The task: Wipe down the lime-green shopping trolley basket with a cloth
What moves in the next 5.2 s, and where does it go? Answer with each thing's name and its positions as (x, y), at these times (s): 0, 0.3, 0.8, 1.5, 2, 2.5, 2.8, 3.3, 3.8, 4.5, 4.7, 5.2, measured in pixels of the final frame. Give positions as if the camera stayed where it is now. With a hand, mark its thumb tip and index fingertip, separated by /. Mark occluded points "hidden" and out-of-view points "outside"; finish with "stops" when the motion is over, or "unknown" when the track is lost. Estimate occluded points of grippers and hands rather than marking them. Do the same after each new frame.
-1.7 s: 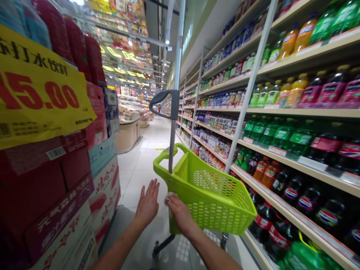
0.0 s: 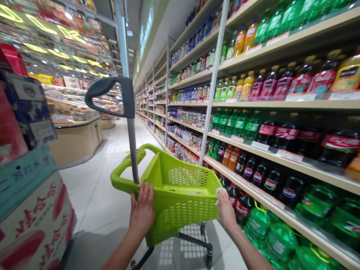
small white cloth: (220, 194) (192, 189) (187, 188) (199, 189) (191, 187) (189, 187) (211, 189) (212, 189) (198, 189) (177, 188) (194, 191) (186, 188)
right hand: (219, 204)/(212, 193) (198, 203)/(190, 191) (190, 201)/(184, 190) (204, 197)/(197, 190) (198, 200)/(190, 190) (195, 198)/(189, 189) (209, 198)/(203, 189) (210, 200)/(203, 189) unknown

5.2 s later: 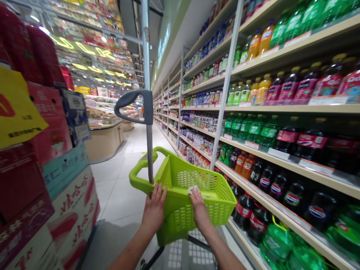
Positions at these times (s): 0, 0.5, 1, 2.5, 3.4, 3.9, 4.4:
small white cloth: (193, 191) (195, 190) (198, 191) (194, 194) (192, 189) (221, 193) (219, 193)
left hand: (159, 205)/(166, 188) (159, 205)/(166, 188) (161, 206)/(166, 189) (152, 203)/(157, 186) (161, 204)/(167, 188) stops
right hand: (197, 204)/(190, 193) (199, 204)/(192, 192) (200, 204)/(194, 193) (196, 201)/(190, 190) (195, 199)/(189, 190) (220, 202)/(214, 193) (215, 202)/(207, 193)

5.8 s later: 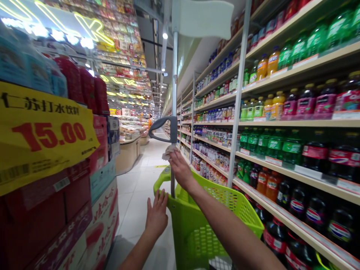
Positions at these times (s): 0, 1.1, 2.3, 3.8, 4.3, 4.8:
lime-green shopping trolley: (207, 219) (208, 219) (207, 215) (207, 210) stops
small white cloth: (169, 152) (171, 171) (175, 196) (177, 219) (187, 212) (184, 197)
left hand: (159, 215)/(167, 193) (165, 211)/(166, 190) (165, 206)/(166, 189) (180, 230)/(186, 225) (183, 221)/(189, 214) (182, 210)/(187, 204)
right hand: (173, 167)/(167, 161) (174, 187)/(167, 183) (177, 205)/(170, 199) (227, 231)/(219, 216) stops

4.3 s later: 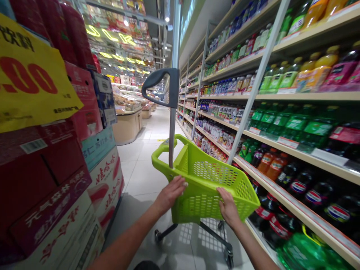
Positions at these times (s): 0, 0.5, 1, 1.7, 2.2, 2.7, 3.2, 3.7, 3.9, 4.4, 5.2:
small white cloth: (184, 184) (183, 170) (188, 176) (192, 174) (180, 177) (231, 195) (254, 200) (175, 178) (178, 190) (181, 185) (184, 186)
left hand: (180, 192)/(186, 186) (180, 182)/(186, 177) (186, 181)/(192, 175) (192, 186)/(191, 165) (167, 175)/(170, 164) (169, 178)/(171, 165) (169, 176)/(171, 165) (169, 176)/(174, 166) (167, 176)/(171, 166) (167, 178)/(171, 169) (169, 178)/(175, 171)
right hand: (222, 203)/(216, 189) (222, 204)/(216, 190) (222, 204)/(216, 190) (189, 180)/(191, 169) (184, 183)/(180, 172) (228, 197)/(223, 187) (252, 201)/(246, 193) (180, 182)/(175, 173) (179, 195)/(173, 188) (178, 202)/(172, 197) (184, 198)/(177, 190)

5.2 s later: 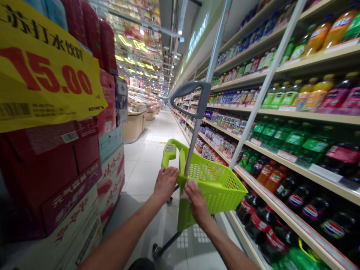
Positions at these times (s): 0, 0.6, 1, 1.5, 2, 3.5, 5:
lime-green shopping trolley: (205, 184) (203, 185) (201, 183) (196, 178) (196, 178) (194, 180) (193, 181)
small white cloth: (189, 186) (194, 140) (194, 152) (204, 183) (220, 186) (187, 166) (207, 175)
left hand: (175, 177)/(181, 171) (174, 178)/(179, 170) (177, 177)/(177, 167) (184, 186)/(186, 168) (179, 178)/(184, 163) (186, 173)/(190, 166) (202, 184)/(208, 176)
right hand: (188, 197)/(182, 190) (193, 155)/(184, 150) (195, 162)/(187, 158) (209, 189)/(203, 176) (223, 191)/(217, 177) (213, 173)/(217, 161) (227, 180)/(228, 168)

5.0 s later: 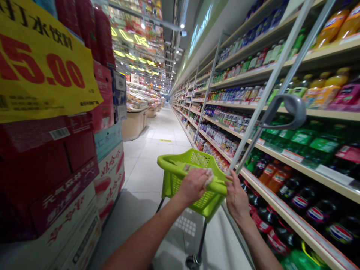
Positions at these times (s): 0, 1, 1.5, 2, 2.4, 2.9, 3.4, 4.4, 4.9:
small white cloth: (208, 176) (207, 176) (201, 175) (209, 179) (212, 184) (203, 177) (219, 185) (227, 188) (220, 183)
left hand: (202, 185)/(209, 177) (201, 186)/(206, 176) (197, 184)/(201, 174) (207, 188)/(211, 179) (207, 189)/(212, 181) (198, 182)/(202, 175) (214, 189)/(218, 182) (223, 196)/(227, 184) (216, 190)/(221, 180)
right hand: (228, 182)/(229, 169) (221, 195)/(219, 185) (225, 199)/(222, 188) (226, 199)/(223, 189) (225, 199)/(224, 189) (226, 200)/(224, 189) (228, 199)/(225, 190) stops

